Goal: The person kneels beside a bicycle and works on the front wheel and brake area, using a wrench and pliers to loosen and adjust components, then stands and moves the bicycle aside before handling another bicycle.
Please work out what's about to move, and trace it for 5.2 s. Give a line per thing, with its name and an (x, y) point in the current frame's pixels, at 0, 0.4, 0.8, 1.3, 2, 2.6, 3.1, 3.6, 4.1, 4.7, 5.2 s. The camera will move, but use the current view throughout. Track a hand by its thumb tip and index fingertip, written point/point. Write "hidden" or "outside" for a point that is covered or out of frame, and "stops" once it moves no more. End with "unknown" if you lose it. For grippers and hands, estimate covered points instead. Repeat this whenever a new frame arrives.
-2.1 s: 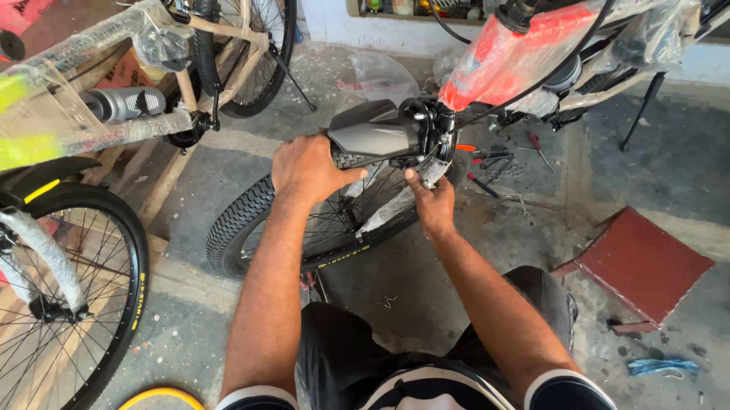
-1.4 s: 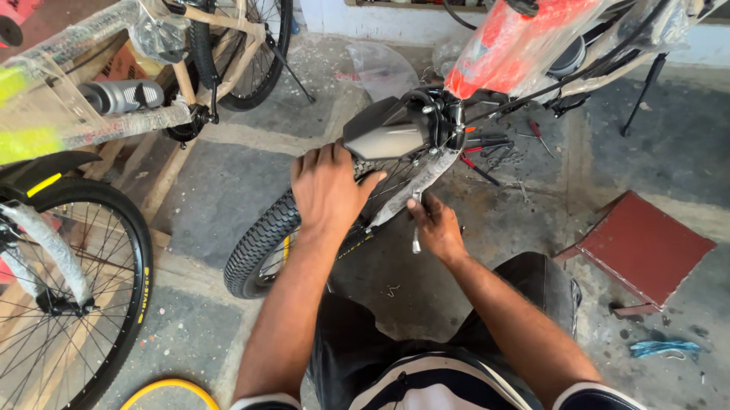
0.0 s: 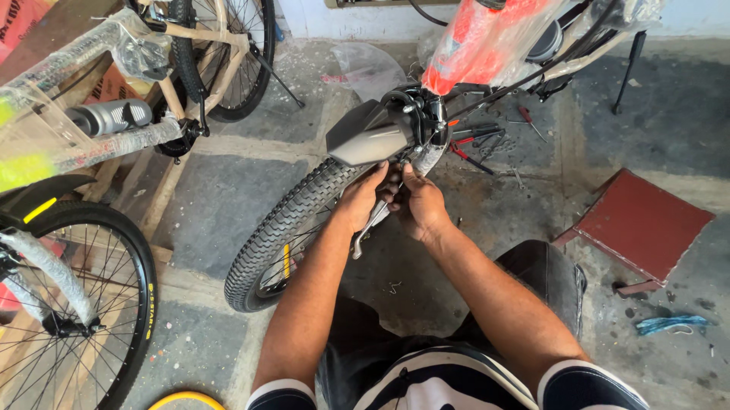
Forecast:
silver offset ring wrench: (372, 222) (398, 221) (416, 197) (412, 195) (407, 196) (409, 188) (413, 194) (444, 208) (490, 152) (474, 140) (449, 167)
left hand: (384, 163)/(398, 167) (384, 167)/(400, 167) (391, 166)/(400, 159) (391, 164)/(400, 161) (399, 168)/(398, 160) (391, 160)/(402, 165) (395, 161)/(404, 162) (406, 161)/(415, 154) (409, 158)/(417, 152) (405, 156)/(411, 152) (414, 164)/(420, 149)
right hand: (408, 164)/(396, 171) (404, 173)/(404, 179) (404, 170)/(411, 165) (406, 168)/(409, 164) (401, 170)/(403, 167) (398, 169)/(401, 165) (405, 163)/(406, 164) (435, 207)/(435, 201) (452, 175)/(448, 169) (443, 162)/(460, 139) (435, 175)/(448, 168)

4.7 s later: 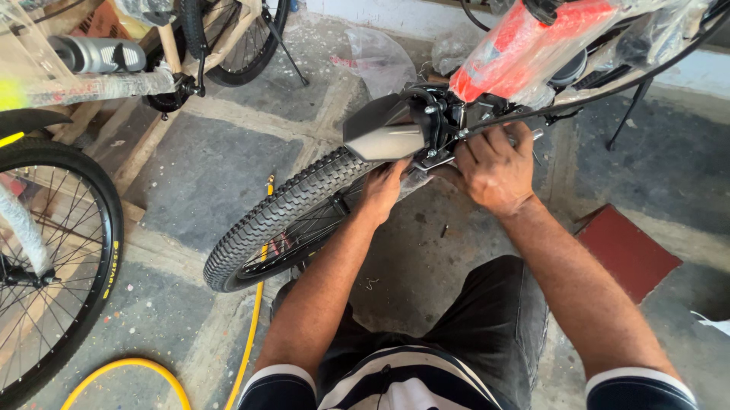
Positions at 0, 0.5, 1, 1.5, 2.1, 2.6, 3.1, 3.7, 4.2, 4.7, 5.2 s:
silver offset ring wrench: (477, 154) (443, 175) (408, 188) (404, 185) (409, 199) (395, 199) (394, 200) (400, 200) (404, 193) (411, 187) (390, 206)
left hand: (402, 157)/(408, 153) (411, 166)/(418, 152) (403, 158)/(409, 156) (387, 210)/(383, 189) (400, 207)/(392, 188) (397, 175)/(407, 158) (395, 167)/(407, 163) (400, 176)/(410, 162) (400, 165)/(407, 173) (398, 165)/(406, 162) (395, 167)/(403, 168)
right hand: (442, 170)/(463, 150) (429, 180)/(442, 176) (384, 213)/(388, 205) (404, 177)/(396, 178) (408, 181)/(411, 179) (404, 177)/(401, 181) (408, 181)/(395, 184) (412, 179)/(402, 174) (418, 178)/(400, 180) (417, 175)/(405, 176) (415, 173)/(398, 177)

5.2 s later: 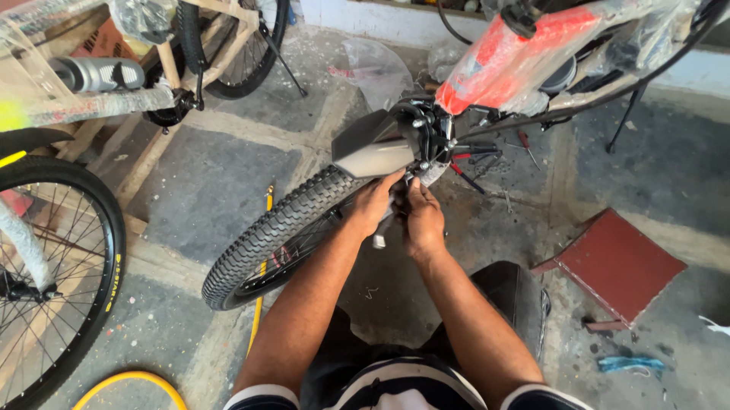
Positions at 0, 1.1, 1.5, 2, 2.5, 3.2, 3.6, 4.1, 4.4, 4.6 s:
red bicycle wrapped in plastic: (437, 124) (437, 124) (437, 124) (437, 124) (437, 124) (410, 151) (369, 169) (327, 187) (332, 184) (405, 135)
silver offset ring wrench: (392, 212) (412, 197) (408, 206) (401, 213) (411, 206) (377, 281) (432, 334) (443, 345) stops
red-handled screwdriver: hidden hidden hidden hidden hidden (283, 290) (283, 290) (304, 303) (314, 310) (320, 313)
left hand: (395, 173)/(404, 173) (396, 173)/(405, 170) (398, 174)/(408, 173) (398, 189)/(405, 176) (405, 190)/(410, 187) (310, 205)/(267, 188) unknown
right hand: (415, 178)/(399, 183) (418, 181)/(403, 185) (417, 182)/(404, 186) (417, 188)/(403, 187) (423, 193)/(406, 189) (373, 277)/(380, 279) (396, 336)/(397, 334) (306, 350)/(305, 338) (296, 353)/(298, 336) (330, 355)/(336, 335)

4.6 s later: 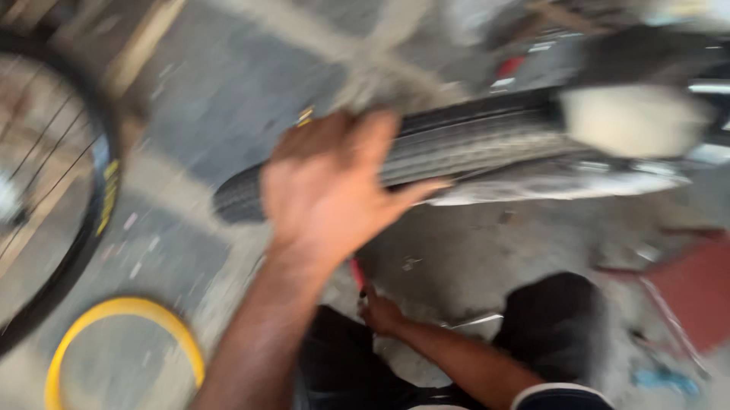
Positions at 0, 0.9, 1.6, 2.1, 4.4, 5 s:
red bicycle wrapped in plastic: (650, 108) (547, 140) outside (698, 92) (637, 138) (717, 93)
silver open-end wrench: hidden (344, 233) hidden hidden hidden (312, 236)
long metal hex key: hidden hidden (280, 285) (469, 234) hidden (665, 174)
red-handled screwdriver: (358, 277) (431, 294) stops
left hand: (440, 188)/(378, 131) (324, 257)/(309, 245) (313, 305)/(311, 301) (431, 277)/(431, 258) (335, 230)/(322, 223) (315, 229)/(310, 230)
right hand: (353, 310)/(359, 288) (398, 209)/(373, 159) (369, 208)/(359, 162) (453, 268)/(458, 241) (660, 185)/(704, 166) (615, 168)/(648, 152)

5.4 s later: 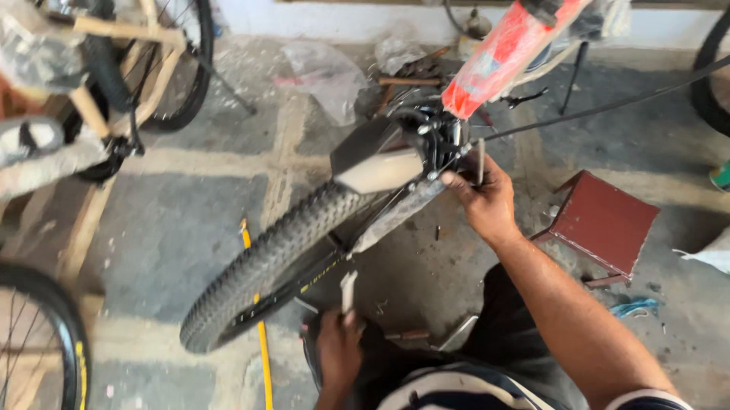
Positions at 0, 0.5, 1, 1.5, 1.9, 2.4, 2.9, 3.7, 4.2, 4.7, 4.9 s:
silver open-end wrench: (347, 301) (421, 213) (417, 195) (417, 191) (418, 188) (419, 189) (419, 194) (418, 197) (419, 249) (407, 210) (417, 193)
long metal hex key: (480, 163) (499, 224) (483, 237) (440, 228) (440, 235) (442, 233) (441, 218) (447, 208) (438, 225) (426, 242) (436, 245)
left hand: (350, 311)/(346, 308) (422, 234)/(416, 230) (415, 209)/(411, 211) (416, 197)/(421, 209) (418, 193)/(428, 206) (419, 195)/(428, 207) (436, 237)/(419, 216) (440, 231)/(427, 213) (414, 256)/(410, 254) (412, 215)/(417, 213) (427, 203)/(425, 202)
right hand: (446, 178)/(456, 161) (474, 231)/(468, 232) (464, 257)/(460, 258) (452, 251)/(440, 241) (444, 239)/(426, 236) (444, 232)/(431, 232) (446, 230)/(454, 223) (454, 216)/(456, 207) (445, 240)/(443, 236) (438, 253)/(430, 259) (448, 258)/(439, 264)

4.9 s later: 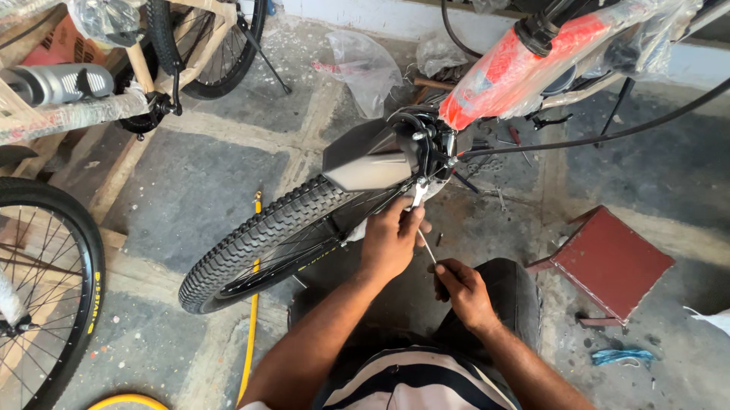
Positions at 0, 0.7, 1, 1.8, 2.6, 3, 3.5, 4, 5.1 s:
silver open-end wrench: (416, 199) (361, 114) (432, 123) (433, 133) (247, 168) (261, 174) (406, 241) (421, 199) (421, 214)
long metal hex key: (431, 253) (431, 241) (432, 242) (419, 228) hidden hidden (436, 222) (440, 246) (438, 231)
left hand: (423, 211)/(423, 209) (377, 137)/(360, 112) (429, 161)/(417, 121) (426, 172)/(422, 114) (275, 166)/(269, 179) (283, 169)/(280, 182) (393, 257)/(395, 235) (425, 208)/(426, 195) (420, 212)/(433, 228)
right hand: (439, 268)/(430, 272) (433, 233)/(420, 242) (437, 232)/(417, 233) (416, 217)/(406, 221) (406, 191)/(416, 181) (408, 192)/(419, 176) (432, 240)/(426, 243) (438, 259)/(429, 262) (437, 233)/(433, 222)

